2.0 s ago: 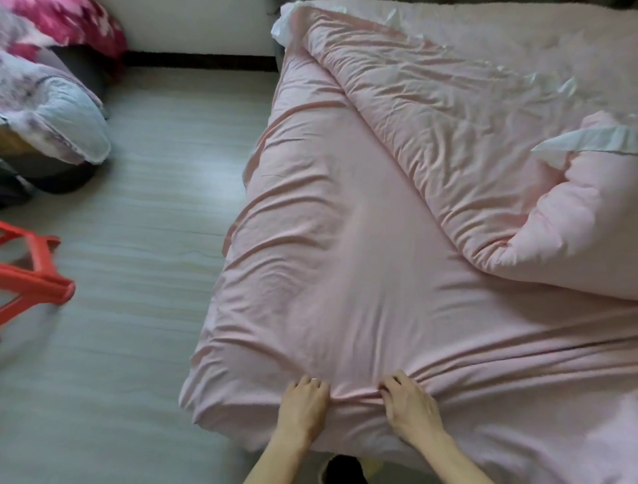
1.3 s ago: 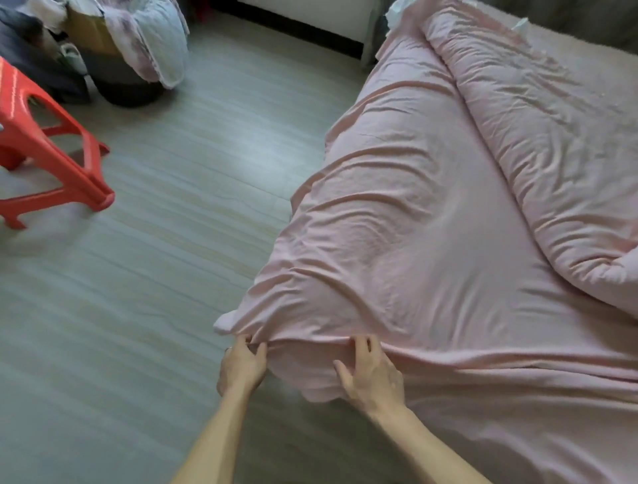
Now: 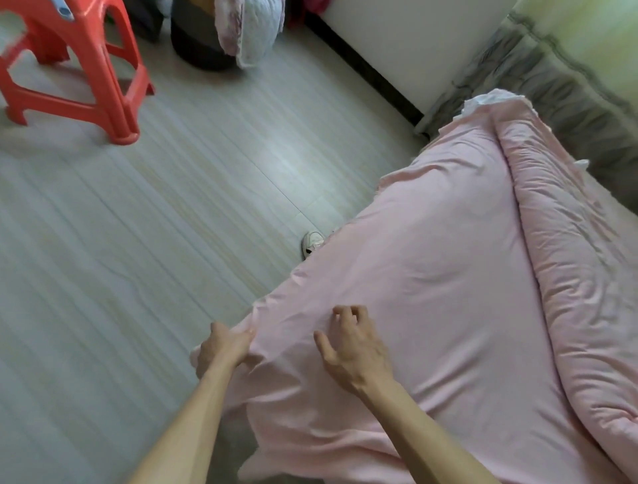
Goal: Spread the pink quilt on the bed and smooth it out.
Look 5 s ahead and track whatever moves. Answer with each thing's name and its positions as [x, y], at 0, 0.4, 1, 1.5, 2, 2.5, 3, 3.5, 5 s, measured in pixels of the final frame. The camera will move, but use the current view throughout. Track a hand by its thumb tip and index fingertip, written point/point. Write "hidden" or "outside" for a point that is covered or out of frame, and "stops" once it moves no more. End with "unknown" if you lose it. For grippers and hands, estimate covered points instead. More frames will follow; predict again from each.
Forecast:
pink bed sheet: [429, 309] [422, 300] [440, 326] [471, 386] [482, 398] [465, 411] [528, 462] outside outside
left hand: [252, 325]/[229, 338] [200, 317]/[186, 334] [288, 386]/[267, 346] [317, 459]/[323, 460] outside outside outside outside outside
right hand: [317, 329]/[332, 315] [310, 324]/[329, 297] [342, 463]/[375, 399] outside outside outside outside outside outside

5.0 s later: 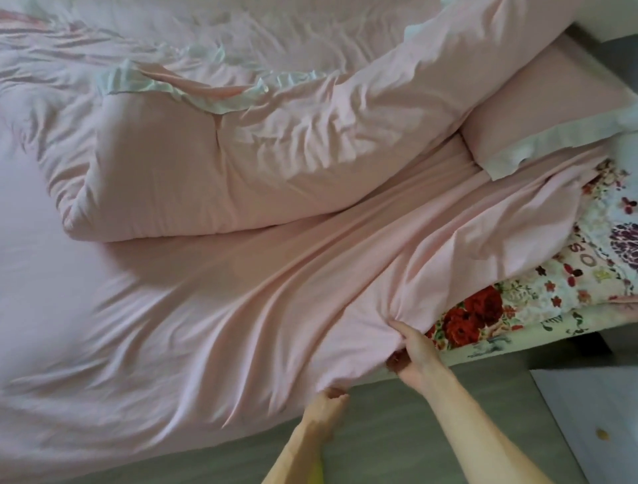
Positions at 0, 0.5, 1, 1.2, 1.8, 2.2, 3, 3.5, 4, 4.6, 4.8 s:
pink bed sheet: [269, 314] [347, 306] [361, 333] [370, 348] [385, 377] [420, 368] [526, 251] [582, 247] outside outside outside
left hand: [349, 397]/[353, 405] [401, 392]/[401, 389] outside outside outside outside [630, 276]/[604, 264] outside outside outside outside
right hand: [384, 322]/[379, 322] [486, 380]/[474, 366] [551, 456]/[539, 446] [557, 459]/[544, 442] outside [628, 471]/[629, 478] [620, 242]/[603, 250] outside outside outside outside

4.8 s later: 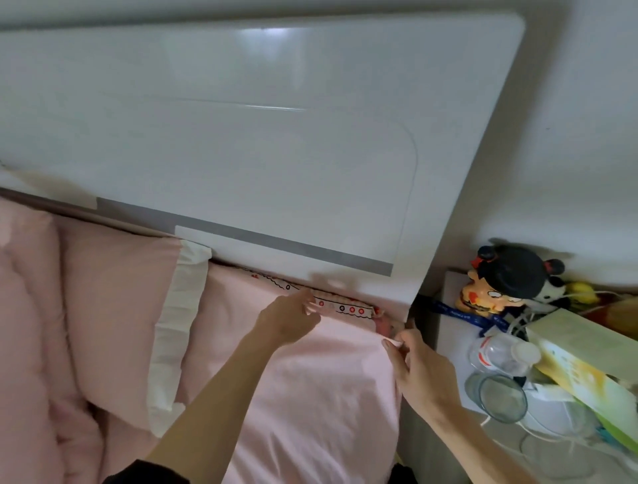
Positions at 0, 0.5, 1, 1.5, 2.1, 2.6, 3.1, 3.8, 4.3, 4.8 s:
pink bed sheet: [299, 399] [279, 363] [275, 354] [272, 351] [271, 348] [277, 351] [274, 355] [270, 362] [257, 380] [269, 378]
left hand: [314, 311]/[313, 302] [328, 296]/[322, 291] [357, 312]/[348, 311] [352, 315]/[340, 320] [357, 316]/[343, 317] [359, 302]/[348, 306] [356, 335]/[355, 310] [350, 343]/[347, 314] [318, 328]/[309, 300] [264, 291]/[265, 277]
right hand: [384, 346]/[397, 347] [406, 314]/[412, 318] [418, 317]/[418, 321] [427, 339]/[427, 332] [417, 320]/[415, 327] [417, 317]/[417, 325] [412, 316]/[410, 317] [412, 321]/[403, 322] [354, 340]/[355, 331] [290, 317]/[299, 297]

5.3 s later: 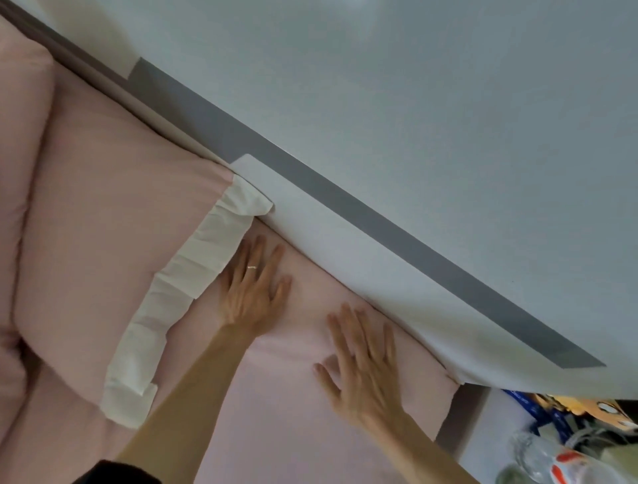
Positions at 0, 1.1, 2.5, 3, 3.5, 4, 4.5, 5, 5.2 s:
pink bed sheet: [289, 399] outside outside outside outside outside outside outside outside
left hand: [283, 277]/[274, 246] outside outside outside outside outside outside outside outside
right hand: [319, 361]/[337, 315] outside/[319, 453] outside outside/[212, 471] outside/[377, 464] outside outside outside outside

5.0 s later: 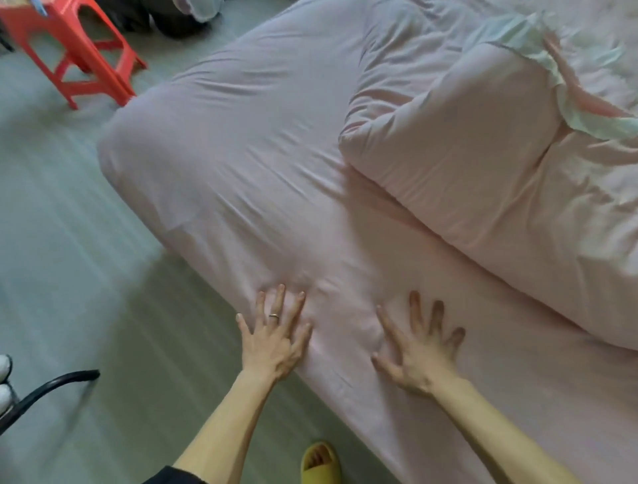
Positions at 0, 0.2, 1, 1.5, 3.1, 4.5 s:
pink bed sheet: [319, 259] [287, 228] [246, 194] [357, 251] hidden hidden
pink quilt with white ruffle: [508, 150] [508, 150] [508, 150] [508, 150] outside hidden
left hand: [309, 324]/[300, 290] [265, 311]/[246, 284] [214, 297]/[199, 263] [434, 416]/[421, 370] outside unknown
right hand: [374, 351]/[378, 305] [344, 379]/[321, 371] [286, 366]/[286, 362] [499, 473]/[509, 412] outside unknown

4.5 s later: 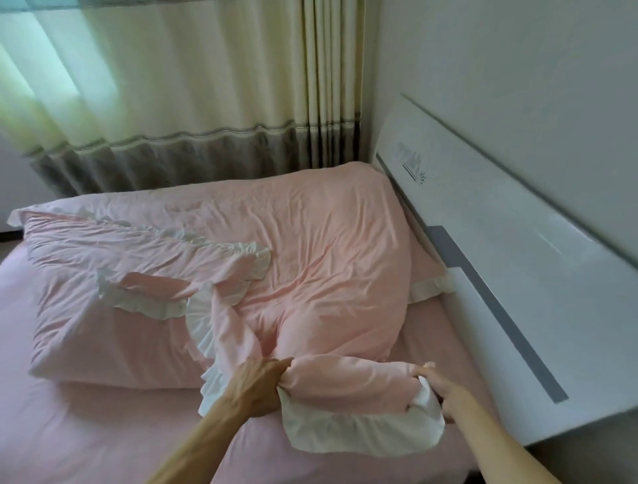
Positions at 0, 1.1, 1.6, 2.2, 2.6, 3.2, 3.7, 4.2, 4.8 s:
pink quilt with white ruffle: [269, 279] [362, 365] [350, 345] [350, 247] [355, 241] [378, 243] [343, 260] [334, 282] [327, 322]
left hand: [284, 389]/[294, 373] outside [470, 424]/[469, 392] [420, 287]/[423, 270] [420, 263]/[423, 246] [431, 253]/[441, 255] [371, 295]/[364, 281] [389, 363]/[381, 344] [384, 447]/[369, 421]
right hand: [403, 376]/[412, 381] [577, 438]/[596, 423] [517, 397]/[514, 377] [455, 312]/[463, 310] [435, 295]/[444, 318] [462, 294]/[464, 294] [394, 316]/[398, 297] [421, 343]/[425, 327] [444, 414]/[457, 386]

